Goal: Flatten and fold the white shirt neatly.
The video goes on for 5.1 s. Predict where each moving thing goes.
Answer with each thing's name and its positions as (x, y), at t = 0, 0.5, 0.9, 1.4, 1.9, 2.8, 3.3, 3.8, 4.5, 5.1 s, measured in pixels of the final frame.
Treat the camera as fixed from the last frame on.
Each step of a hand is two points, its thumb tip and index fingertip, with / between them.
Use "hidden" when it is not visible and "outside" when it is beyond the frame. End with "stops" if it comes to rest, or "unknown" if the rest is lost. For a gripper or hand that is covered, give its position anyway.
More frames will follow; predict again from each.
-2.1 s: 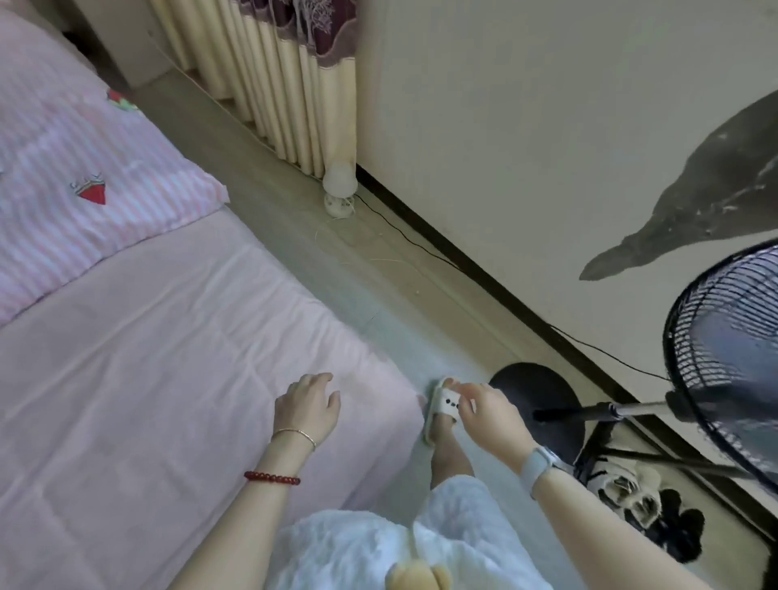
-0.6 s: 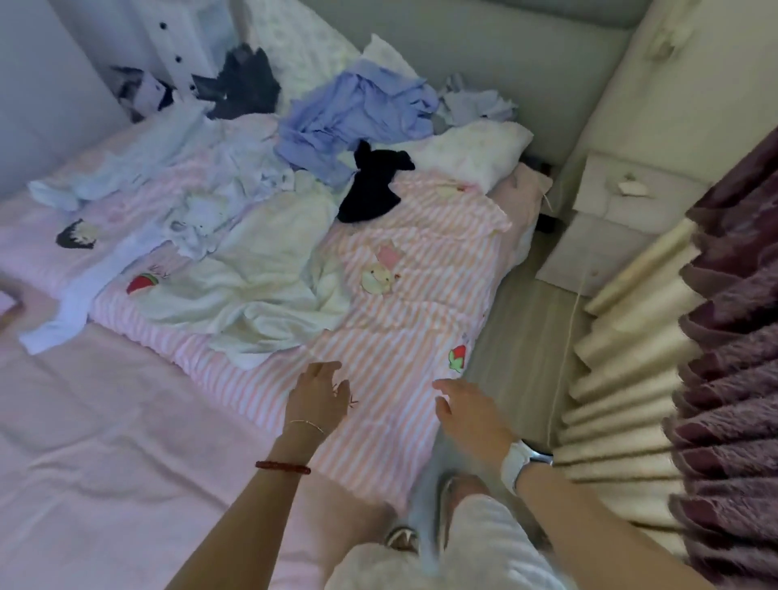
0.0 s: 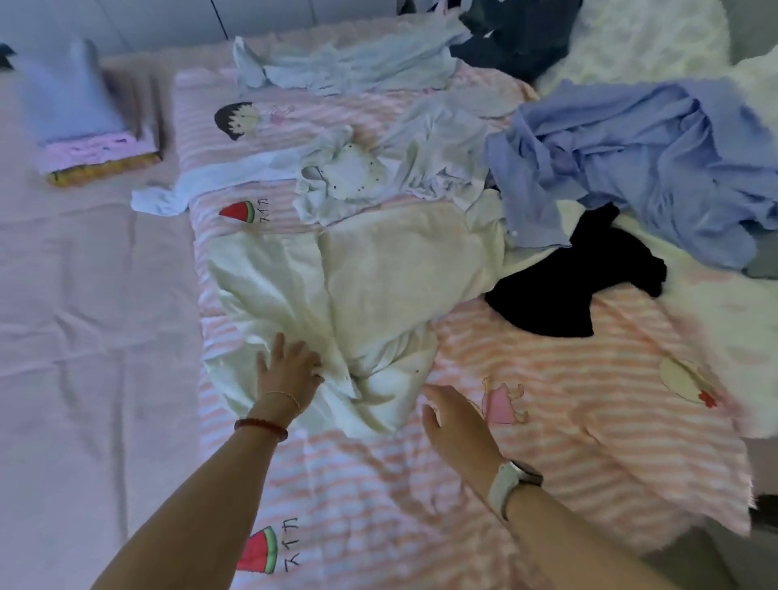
white button-up shirt: (353, 298) (357, 353) (367, 353) (389, 409) (390, 398) (460, 424) (417, 187) hidden hidden (345, 293)
left hand: (323, 372)/(318, 355) (303, 531)/(303, 519) (334, 439)/(292, 394) (321, 510)/(312, 509) (353, 526)/(363, 521) (416, 304)/(405, 293) unknown
right hand: (424, 399)/(417, 379) (380, 535)/(366, 510) (373, 440)/(397, 378) (446, 485)/(451, 492) (316, 436)/(347, 408) (516, 402)/(526, 336) unknown

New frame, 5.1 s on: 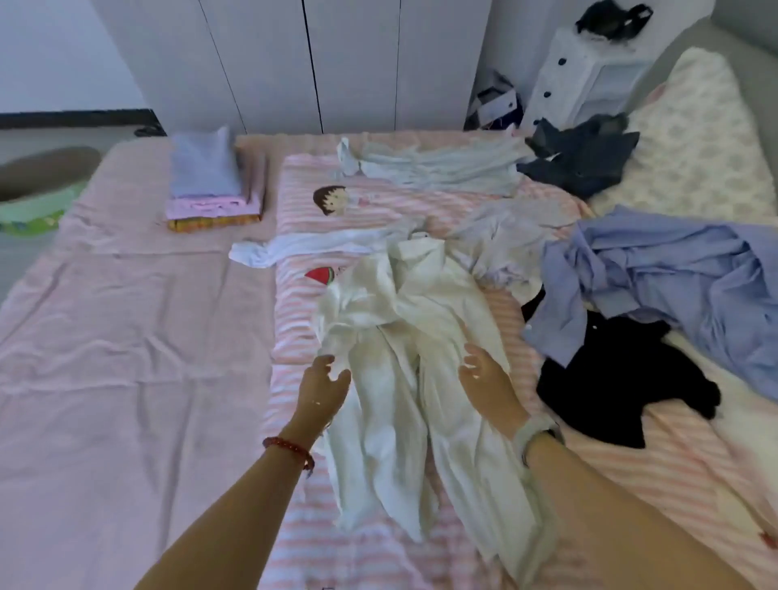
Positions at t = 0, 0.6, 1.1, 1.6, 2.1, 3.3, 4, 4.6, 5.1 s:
white button-up shirt: (413, 365) (403, 357) (408, 366) (410, 385) (412, 425) (465, 464) (473, 467) (477, 466) (456, 464)
left hand: (349, 371)/(331, 358) (369, 406)/(368, 405) (414, 450)/(406, 430) (380, 527)/(397, 520) outside (508, 581)/(500, 562) outside/(576, 585) (556, 476)/(559, 484) (534, 494)/(550, 489)
right hand: (459, 365)/(462, 344) (484, 431)/(478, 419) (467, 444)/(460, 427) (478, 500)/(461, 496) outside outside outside/(695, 568) outside/(594, 569) (594, 552)/(580, 540)

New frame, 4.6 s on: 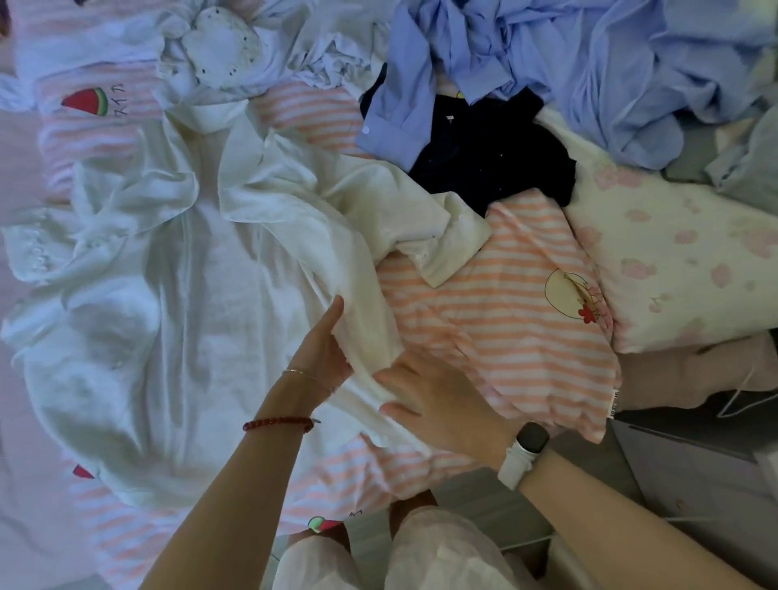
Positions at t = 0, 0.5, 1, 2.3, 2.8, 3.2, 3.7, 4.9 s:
white button-up shirt: (219, 298) (216, 301) (236, 299) (239, 311) (246, 296) (233, 289) (222, 291) (235, 303)
left hand: (348, 296)/(369, 305) (317, 317)/(337, 310) (281, 352)/(249, 350) (246, 267)/(256, 265) (235, 199)/(241, 200) (246, 244)/(234, 259) (250, 337)/(250, 351) (251, 432)/(247, 449)
right hand: (381, 398)/(375, 376) (400, 361)/(395, 353) (449, 347)/(457, 331) (237, 184)/(223, 149) (222, 85)/(221, 88) (224, 148)/(204, 140) (292, 289)/(283, 277) (446, 365)/(451, 368)

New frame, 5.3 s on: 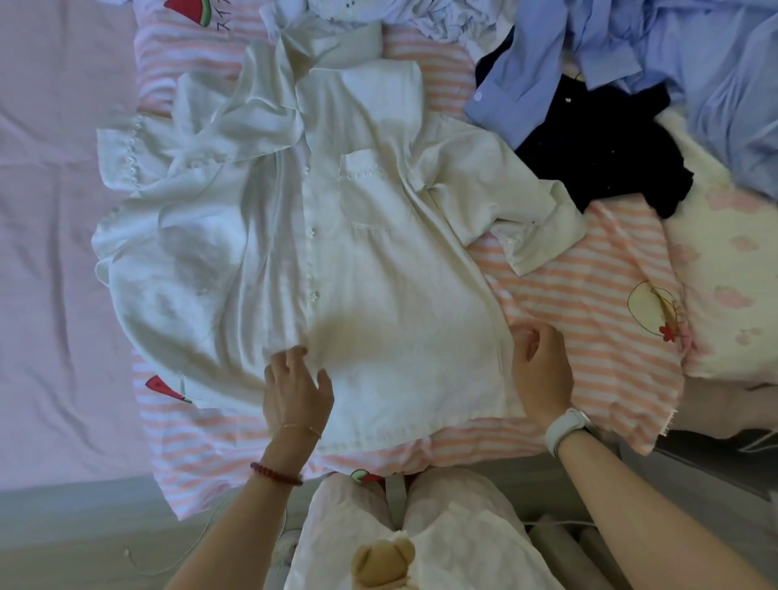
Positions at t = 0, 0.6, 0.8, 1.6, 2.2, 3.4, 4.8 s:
white button-up shirt: (322, 249) (317, 241) (317, 208) (381, 156) (352, 160) (313, 246) (320, 239)
left hand: (319, 373)/(302, 353) (430, 154)/(431, 135) (453, 145)/(453, 124) (561, 181)/(552, 135) (474, 147)/(471, 134) (113, 257)/(109, 253) (205, 406)/(183, 403)
right hand: (526, 333)/(526, 323) (556, 202)/(563, 207) (620, 174)/(613, 179) (712, 179)/(735, 185) (662, 24)/(648, 22) (287, 322)/(273, 287) (297, 368)/(302, 368)

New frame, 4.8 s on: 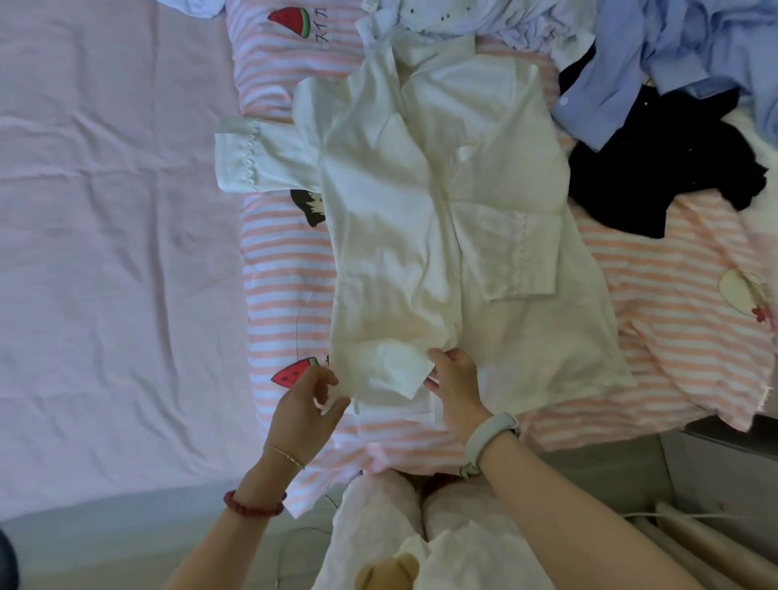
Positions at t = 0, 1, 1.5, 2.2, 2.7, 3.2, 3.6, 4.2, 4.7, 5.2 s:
white button-up shirt: (444, 231) (441, 266) (440, 260) (443, 260) (432, 252) (422, 213) (417, 182) (420, 177) (421, 179) (427, 179)
left hand: (341, 394)/(333, 389) (292, 424)/(292, 429) (304, 425)/(304, 432) (298, 428)/(283, 412) (346, 230)/(343, 214) (385, 96)/(406, 84) (366, 73)/(375, 68) (367, 32)/(355, 32) (347, 13)/(350, 11) (366, 34)/(360, 37)
right hand: (424, 355)/(429, 355) (478, 405)/(472, 418) (456, 388)/(465, 388) (481, 393)/(480, 395) (451, 233)/(445, 227) (438, 110)/(428, 105) (428, 57)/(416, 46) (468, 46)/(471, 21) (460, 38)/(466, 42) (483, 24)/(476, 26)

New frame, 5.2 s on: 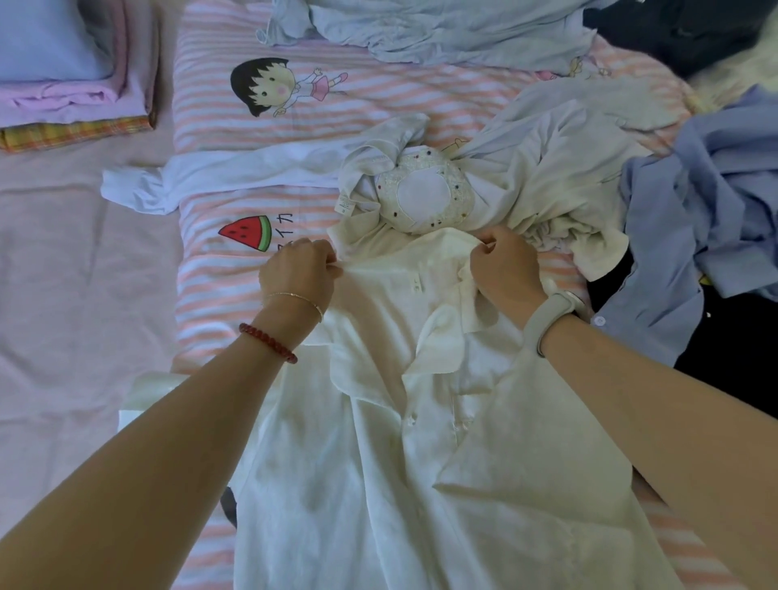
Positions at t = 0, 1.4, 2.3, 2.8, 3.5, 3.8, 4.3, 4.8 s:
white button-up shirt: (419, 438) (430, 454) (455, 510) (468, 572) outside outside outside outside
left hand: (333, 257)/(326, 255) (364, 277)/(366, 277) (422, 398)/(418, 351) outside/(455, 585) outside (176, 527)/(194, 518) unknown
right hand: (483, 242)/(474, 237) (404, 364)/(402, 378) (507, 515)/(501, 483) (605, 576)/outside outside outside/(349, 573) (297, 559)/(298, 505) (135, 545)/(132, 532)

